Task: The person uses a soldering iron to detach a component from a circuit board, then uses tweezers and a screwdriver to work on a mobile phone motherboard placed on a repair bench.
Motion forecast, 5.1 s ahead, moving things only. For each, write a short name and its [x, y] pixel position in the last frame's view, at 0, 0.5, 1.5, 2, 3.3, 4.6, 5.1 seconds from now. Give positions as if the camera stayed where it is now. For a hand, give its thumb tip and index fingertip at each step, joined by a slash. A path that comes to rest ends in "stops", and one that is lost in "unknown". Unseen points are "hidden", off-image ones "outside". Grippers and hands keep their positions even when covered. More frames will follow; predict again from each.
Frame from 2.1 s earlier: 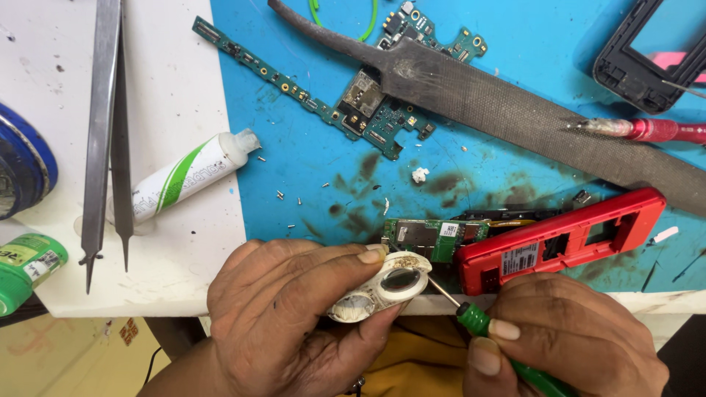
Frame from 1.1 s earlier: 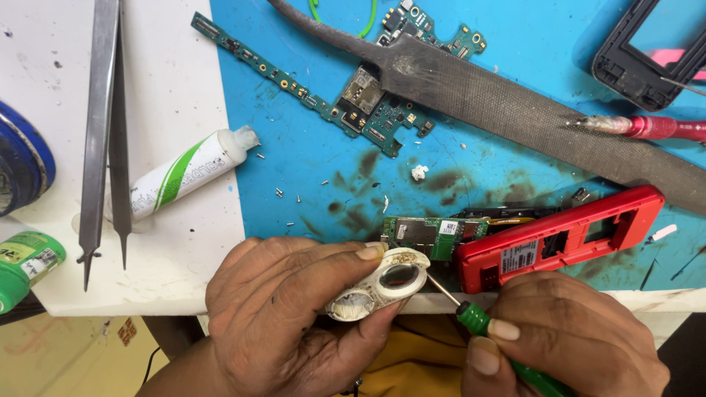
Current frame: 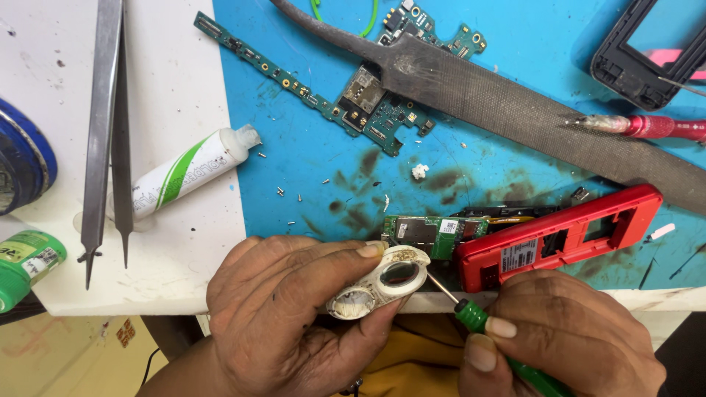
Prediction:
green-handled soldering iron: [500, 342] [500, 342] [498, 341] [520, 347] outside [627, 351] [626, 344]
small green phone motherboard: [435, 234] [435, 234] [435, 234] [435, 234] [483, 272] [445, 244] [447, 242]
left hand: [393, 289]/[367, 250] [394, 291]/[368, 250] [395, 290]/[369, 249] [398, 295]/[369, 254] [436, 320]/[463, 255] [391, 275]/[409, 240] [399, 271]/[407, 236]
right hand: [471, 318]/[505, 313] [471, 320]/[505, 314] [466, 320]/[505, 315] [488, 326]/[519, 321] outside [620, 323]/[640, 326] [621, 322]/[635, 324]

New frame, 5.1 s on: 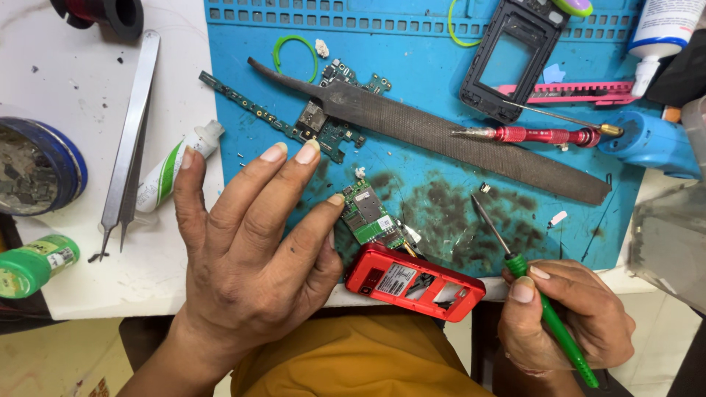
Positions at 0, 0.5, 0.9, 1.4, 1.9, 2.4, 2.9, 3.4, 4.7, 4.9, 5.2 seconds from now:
green-handled soldering iron: [535, 293] [549, 289] [542, 291] [536, 286] [537, 285] [478, 244] [473, 238] [471, 237] stops
small green phone motherboard: [368, 215] [370, 214] [371, 207] [371, 205] [375, 206] [366, 213] [359, 205] stops
left hand: [330, 231]/[331, 204] [340, 228]/[331, 199] [349, 220]/[338, 191] [350, 217]/[338, 192] [352, 218]/[337, 192] [339, 218]/[327, 193] [333, 214]/[321, 188] [334, 212]/[323, 187] [339, 214]/[327, 187] stops
right hand: [524, 274]/[540, 278] [537, 276]/[551, 282] [530, 268]/[548, 277] [521, 263]/[541, 269] [528, 272]/[547, 272] [446, 224]/[459, 223] [442, 221]/[456, 220] [439, 220]/[453, 217] [433, 221]/[448, 217] stops

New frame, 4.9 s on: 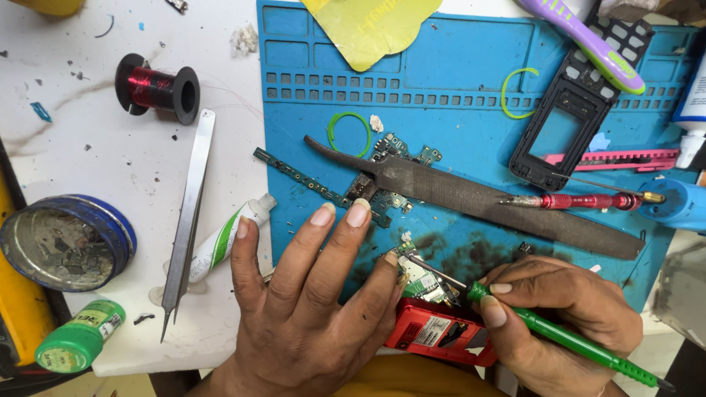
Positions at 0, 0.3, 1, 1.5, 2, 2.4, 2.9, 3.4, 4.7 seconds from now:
green-handled soldering iron: [526, 318] [527, 318] [528, 318] [526, 319] [527, 320] [528, 319] [526, 319] [528, 318] [543, 323]
left hand: [398, 289]/[387, 262] [399, 291]/[387, 264] [398, 291]/[387, 264] [400, 291]/[389, 265] [399, 289]/[389, 265] [400, 291]/[389, 265] [400, 292]/[388, 264] [402, 293]/[390, 265] [404, 299]/[399, 269]
right hand: [489, 295]/[505, 292] [489, 296]/[505, 291] [491, 296]/[508, 290] [490, 297]/[505, 292] [490, 299]/[505, 293] [487, 296]/[505, 290] [489, 297]/[504, 293] [491, 295]/[506, 291] [499, 300]/[521, 292]

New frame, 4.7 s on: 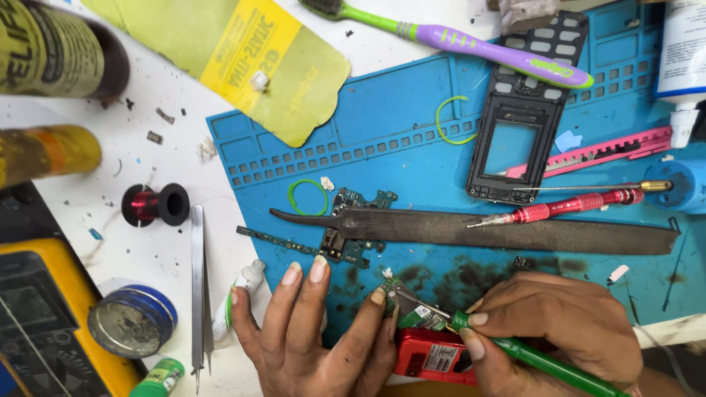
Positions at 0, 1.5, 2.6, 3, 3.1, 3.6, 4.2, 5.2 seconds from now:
green-handled soldering iron: [507, 345] [503, 343] [507, 352] [509, 348] [505, 347] [495, 342] [496, 339] [606, 377]
small green phone motherboard: [411, 308] [410, 305] [413, 315] [399, 346] [397, 353] [395, 361] [404, 344] [408, 320]
left hand: [393, 325]/[378, 300] [393, 323]/[380, 299] [390, 326]/[378, 304] [379, 352]/[362, 336] [379, 356]/[361, 342] [375, 365]/[359, 347] [382, 351]/[369, 332] [389, 329]/[377, 311]
right hand: [465, 324]/[482, 314] [464, 331]/[477, 321] [466, 345]/[473, 334] [463, 332]/[468, 322] [463, 331]/[467, 321] [457, 330]/[462, 319] [467, 330]/[471, 323] [584, 339]/[604, 341]

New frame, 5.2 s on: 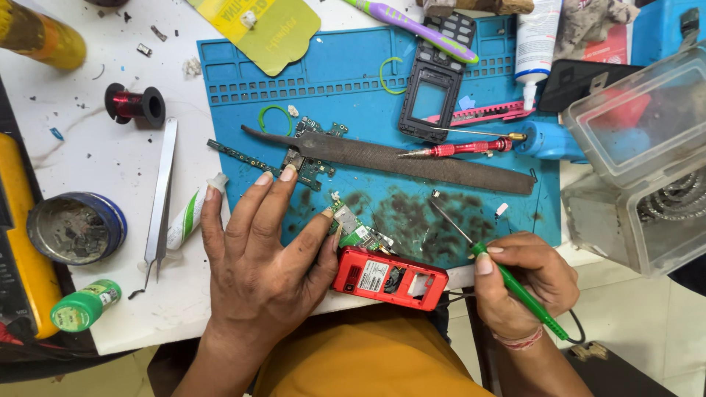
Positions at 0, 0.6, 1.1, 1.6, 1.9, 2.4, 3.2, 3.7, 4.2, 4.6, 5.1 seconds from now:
green-handled soldering iron: [502, 276] [529, 282] [517, 294] [511, 292] [492, 293] [492, 293] [487, 270] [425, 235] [418, 232] stops
small green phone motherboard: [351, 226] [351, 223] [353, 222] [353, 221] [351, 221] [352, 222] [348, 220] [339, 216] stops
left hand: [334, 236]/[325, 216] [335, 234]/[327, 215] [336, 233]/[328, 215] [335, 231]/[328, 214] [335, 230]/[326, 214] [336, 232]/[327, 213] [332, 233]/[321, 212] [325, 229]/[315, 205] unknown
right hand: [486, 249]/[498, 247] [518, 262]/[528, 262] [504, 277]/[518, 275] [494, 276]/[507, 275] [473, 275]/[486, 272] [471, 276]/[486, 272] [468, 266]/[483, 251] [403, 228]/[412, 219] [396, 230]/[404, 219] stops

